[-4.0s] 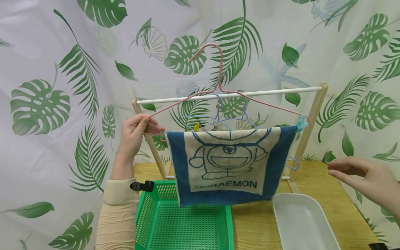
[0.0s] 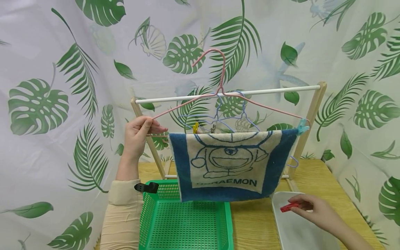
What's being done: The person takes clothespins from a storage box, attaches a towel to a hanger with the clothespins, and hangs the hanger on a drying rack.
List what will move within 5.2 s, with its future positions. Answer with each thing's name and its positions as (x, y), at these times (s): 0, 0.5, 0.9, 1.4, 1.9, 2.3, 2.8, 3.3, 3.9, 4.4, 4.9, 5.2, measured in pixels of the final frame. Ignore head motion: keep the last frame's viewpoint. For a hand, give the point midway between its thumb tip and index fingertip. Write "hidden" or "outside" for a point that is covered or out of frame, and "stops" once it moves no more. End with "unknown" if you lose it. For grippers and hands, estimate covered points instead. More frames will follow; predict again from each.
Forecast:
pink wire hanger: (220, 92) (220, 93) (222, 95) (225, 95) (228, 96) (230, 97) (231, 97) (234, 98) stops
red clothespin: (289, 207) (281, 185) (273, 163) (263, 146) (243, 136) (224, 134) (209, 132) (198, 128) (186, 132) (185, 134) (183, 135) (181, 136)
light blue clothespin: (302, 126) (301, 127) (302, 130) (304, 129) (305, 132) (307, 134) (309, 134) (311, 135) stops
left hand: (167, 123) (167, 124) (168, 125) (170, 124) (172, 124) (174, 124) stops
right hand: (288, 199) (281, 177) (276, 157) (266, 143) (247, 131) (230, 130) (217, 128) (207, 125) (196, 129) (195, 131) (192, 131) (190, 132)

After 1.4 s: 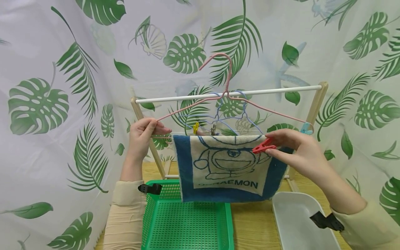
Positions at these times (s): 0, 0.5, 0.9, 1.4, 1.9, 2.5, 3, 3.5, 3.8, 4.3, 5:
pink wire hanger: (226, 95) (228, 96) (231, 97) (232, 97) (235, 98) (235, 99) stops
red clothespin: (264, 147) (244, 136) (225, 134) (210, 132) (199, 128) (187, 132) (186, 134) (184, 135) (182, 136) stops
light blue clothespin: (306, 129) (306, 132) (308, 134) (310, 135) (312, 136) (311, 136) (312, 137) (311, 137) (311, 139) stops
right hand: (266, 143) (248, 131) (231, 130) (218, 129) (208, 125) (196, 129) (195, 131) (192, 131) stops

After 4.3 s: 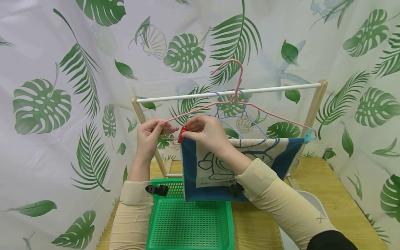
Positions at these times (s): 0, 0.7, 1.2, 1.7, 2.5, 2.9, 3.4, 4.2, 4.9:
right hand: (191, 129) (190, 130) (188, 131) (189, 131) (191, 131) (194, 131) (211, 122) (267, 104) (278, 120)

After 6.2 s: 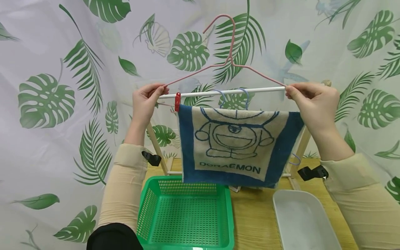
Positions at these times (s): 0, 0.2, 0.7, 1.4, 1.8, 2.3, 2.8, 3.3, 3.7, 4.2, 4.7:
pink wire hanger: (229, 62) (228, 61) (228, 65) (224, 88) (216, 99) (212, 106) (206, 111) (202, 113) (203, 114) (201, 117) (201, 117)
blue and white Doraemon towel: (234, 145) (235, 142) (238, 139) (231, 154) (227, 160) (225, 165) (223, 167) (219, 166) (217, 165) stops
red clothespin: (177, 102) (179, 99) (185, 95) (184, 115) (182, 125) (182, 129) (181, 132) (178, 131) stops
left hand: (175, 90) (175, 88) (179, 87) (180, 104) (180, 114) (183, 119) (186, 121) (186, 119) (186, 119) (185, 121) (185, 122)
right hand: (286, 89) (286, 86) (286, 88) (275, 111) (264, 121) (259, 126) (252, 131) (246, 136) (245, 137) (242, 141) (241, 142)

